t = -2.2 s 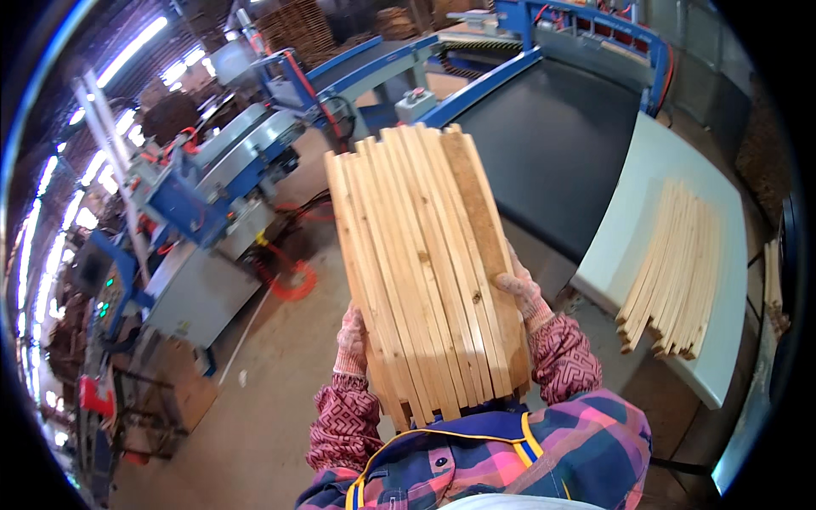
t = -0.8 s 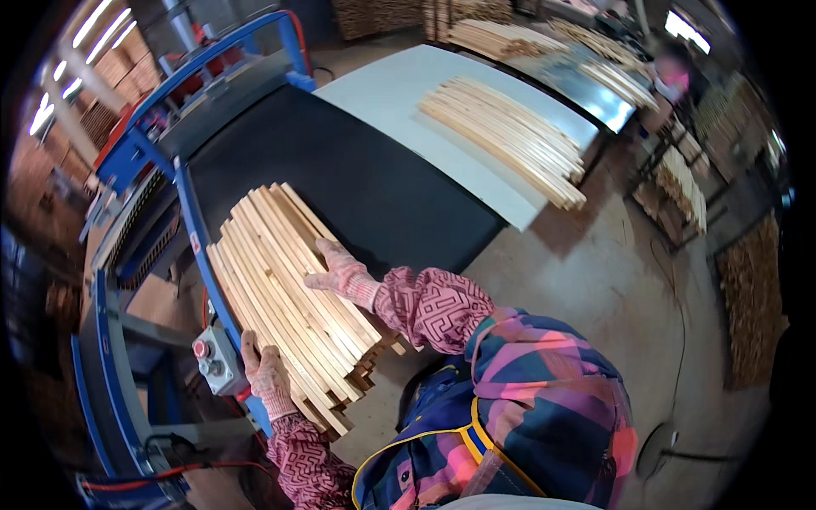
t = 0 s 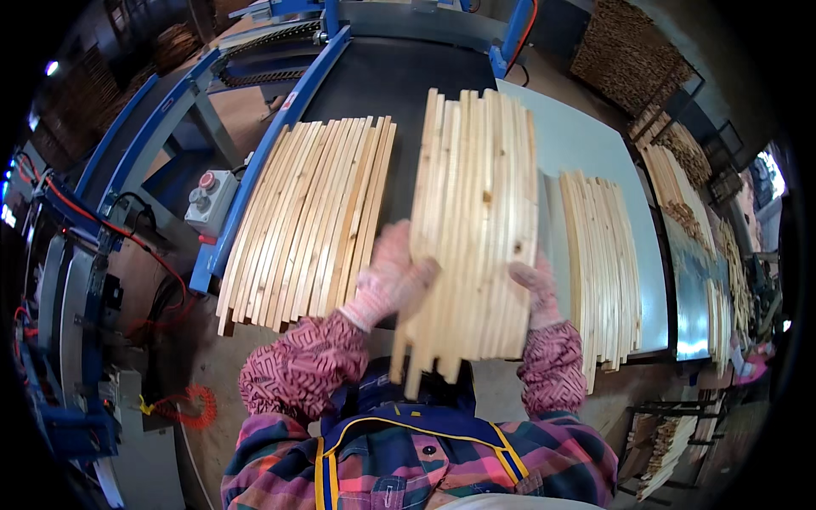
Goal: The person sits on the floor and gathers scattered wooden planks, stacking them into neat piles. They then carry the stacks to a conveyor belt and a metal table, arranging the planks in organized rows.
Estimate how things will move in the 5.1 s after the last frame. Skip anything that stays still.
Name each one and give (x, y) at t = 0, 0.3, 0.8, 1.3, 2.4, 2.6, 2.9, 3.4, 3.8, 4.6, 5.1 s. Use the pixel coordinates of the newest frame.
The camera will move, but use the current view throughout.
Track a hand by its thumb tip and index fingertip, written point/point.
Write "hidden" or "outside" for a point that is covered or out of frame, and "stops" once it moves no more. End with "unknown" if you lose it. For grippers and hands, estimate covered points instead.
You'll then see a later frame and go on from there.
bundle of wooden slats: (306, 219) (318, 227) (344, 229) (377, 216) (322, 208) stops
bundle of pale wooden slats: (602, 268) (602, 268) (602, 268) (576, 270) (493, 248) (518, 246) (526, 244) (546, 261) (561, 257) (539, 254) (609, 273)
left hand: (421, 265)/(392, 226) (387, 244)/(370, 215) (271, 224)/(262, 221) (460, 302)/(454, 263) (467, 314)/(457, 293) (502, 338)/(507, 309) (550, 293)/(527, 263) (459, 247)/(446, 211) (198, 170)/(179, 157) (300, 203)/(279, 167) (614, 314)/(627, 280)
right hand: (516, 262)/(506, 237) (458, 244)/(476, 233) (484, 263)/(498, 250) (617, 269)/(632, 263) (531, 249)/(551, 238) (541, 246)/(558, 236) (557, 248)/(572, 239) (580, 283)/(587, 277) (589, 287)/(600, 296) (578, 287)/(593, 290) (586, 425)/(590, 419)

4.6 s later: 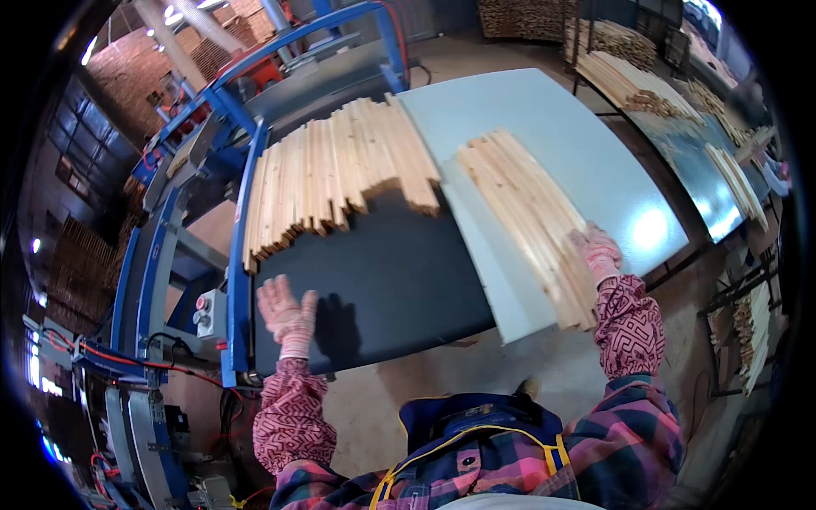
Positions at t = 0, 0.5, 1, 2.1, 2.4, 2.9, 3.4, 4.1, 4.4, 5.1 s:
bundle of pale wooden slats: (529, 223) (594, 211) (628, 157) hidden hidden hidden hidden hidden hidden hidden
bundle of whitish wooden slats: hidden hidden (730, 175) (730, 175) (730, 174) (738, 172) (732, 151) (716, 199) (717, 202) (723, 209)
left hand: (310, 297)/(278, 279) (619, 238)/(614, 201) (709, 282)/(710, 275) (747, 195)/(738, 186) (746, 189)/(737, 178) (745, 180)/(736, 175) (739, 181)/(734, 172) (719, 227)/(715, 223) (710, 176)/(703, 166) (717, 201)/(707, 195)
right hand: (577, 232)/(594, 223) (656, 342)/(658, 334) (695, 319)/(690, 319) (758, 197)/(758, 197) (747, 183)/(750, 191) (747, 179)/(751, 187) (750, 172)/(746, 168) (715, 187)/(713, 182) (728, 228)/(725, 232) (727, 210)/(718, 231)

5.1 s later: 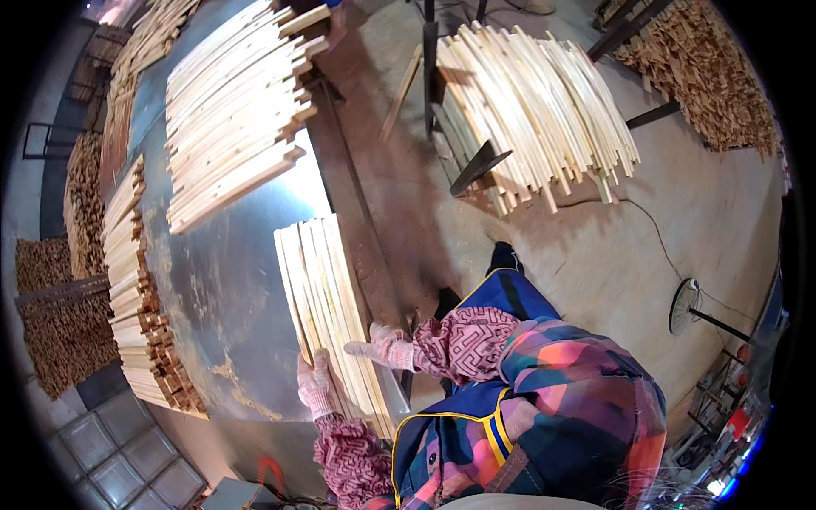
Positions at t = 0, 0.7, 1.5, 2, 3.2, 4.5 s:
bundle of whitish wooden slats: (331, 319) (606, 71) (597, 74) (594, 80) (530, 57) hidden
wide bundle of wooden slats: (236, 115) (236, 115) (236, 115) (236, 115) (236, 115) (249, 163)
left hand: (321, 349)/(308, 349) (590, 128)/(559, 103) (598, 115)/(575, 111) (579, 110)/(569, 118) (414, 231)/(403, 229) (241, 228)/(232, 251)
right hand: (343, 349)/(376, 327) (612, 100)/(606, 87) (613, 95)/(605, 83) (594, 100)/(594, 91) (329, 102)/(323, 79) (235, 78)/(258, 62)

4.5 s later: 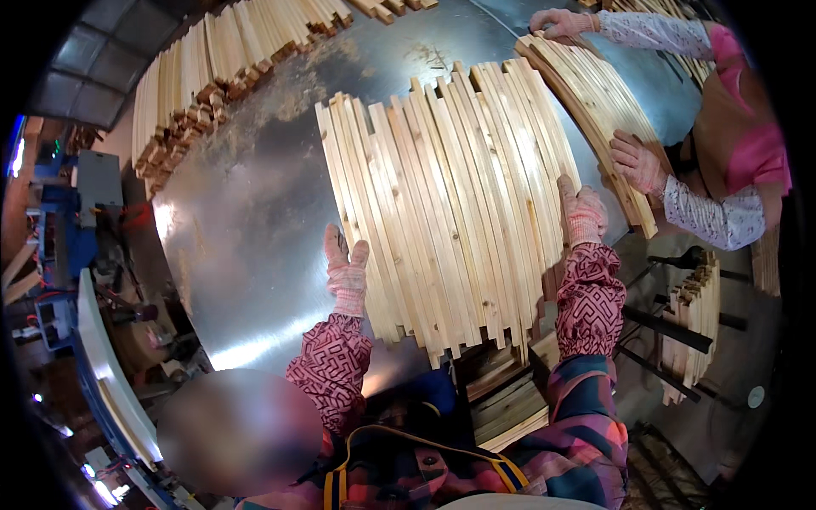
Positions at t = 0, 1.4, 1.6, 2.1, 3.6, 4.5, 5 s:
bundle of pale wooden slats: hidden (125, 409) (125, 409) (125, 409) (211, 360) (173, 394) (173, 394)
wide bundle of wooden slats: (446, 210) (362, 318) (360, 314) (363, 286) (341, 244) (247, 303) (230, 328)
few loose wooden slats: hidden hidden hidden hidden hidden (332, 356) (326, 327)
left hand: (361, 244)/(330, 228) (259, 334)/(260, 305) (255, 333)/(257, 301) (258, 331)/(234, 302) (217, 381)/(215, 390) (339, 412)/(298, 393) (320, 441)/(292, 435)
right hand: (562, 179)/(581, 198) (453, 325)/(452, 300) (444, 319)/(440, 294) (454, 299)/(440, 273) (393, 249)/(377, 209) (302, 318)/(323, 259) (293, 273)/(300, 252)

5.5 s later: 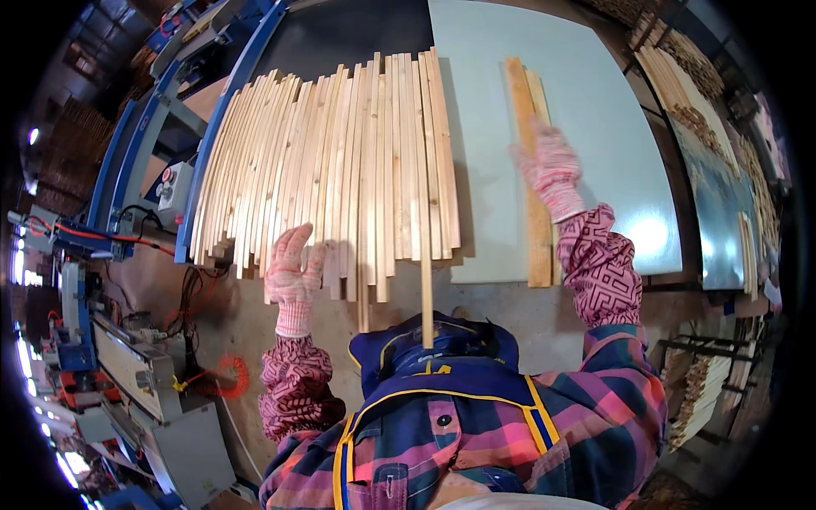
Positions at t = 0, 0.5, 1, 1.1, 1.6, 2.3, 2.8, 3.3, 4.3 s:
wide bundle of wooden slats: (344, 172) (357, 173) (349, 44) (349, 44) (349, 44) (349, 44) (349, 44) hidden hidden
few loose wooden slats: (533, 172) (510, 152) (510, 152) (498, 146) (523, 149) (572, 186) (578, 164) (698, 147) hidden
left hand: (325, 248)/(309, 228) (259, 228)/(249, 209) (191, 198)/(175, 188) (193, 200)/(176, 191) (291, 220)/(272, 195) (553, 197)/(519, 151) (529, 185)/(518, 146) (716, 298)/(716, 284) (743, 291)/(739, 284)
right hand: (507, 158)/(529, 130) (480, 196)/(490, 189) (500, 238)/(527, 229) (508, 234)/(539, 223) (527, 222)/(558, 204) (602, 356)/(604, 346) (668, 326)/(667, 320) (682, 339)/(678, 339) (750, 302)/(748, 302)

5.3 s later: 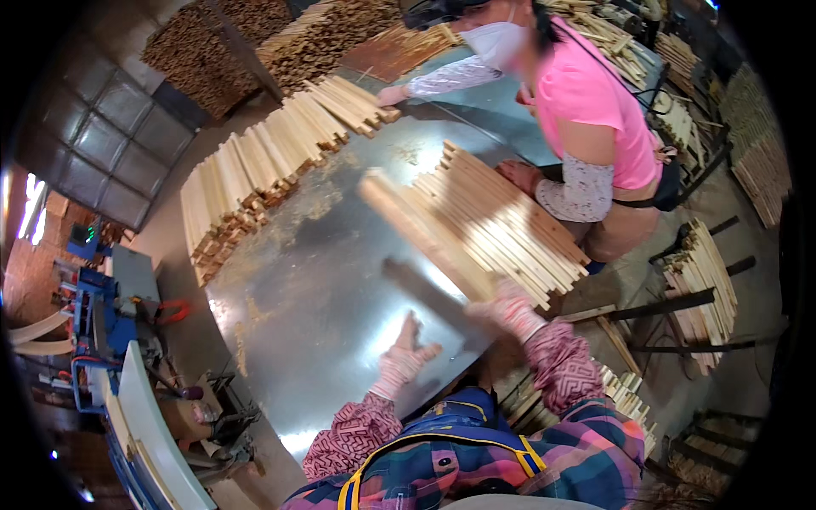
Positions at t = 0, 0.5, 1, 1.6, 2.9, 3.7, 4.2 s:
small bundle of wooden slats: (433, 240) (296, 332) (350, 295) (429, 290) (591, 452) hidden hidden
flat batch of wooden slats: (497, 223) (497, 223) (497, 223) (497, 223) (497, 223) (497, 223) (452, 218)
left hand: (436, 347)/(408, 313) (366, 349)/(318, 300) (407, 313)/(373, 291) (434, 290)/(440, 281) (505, 466)/(531, 454) (437, 336)/(424, 312) (446, 248)/(416, 252)
right hand: (470, 309)/(490, 280) (365, 361)/(351, 304) (418, 324)/(404, 287) (542, 290)/(532, 279) (583, 461)/(590, 469) (564, 262)/(576, 246) (519, 202)/(537, 196)

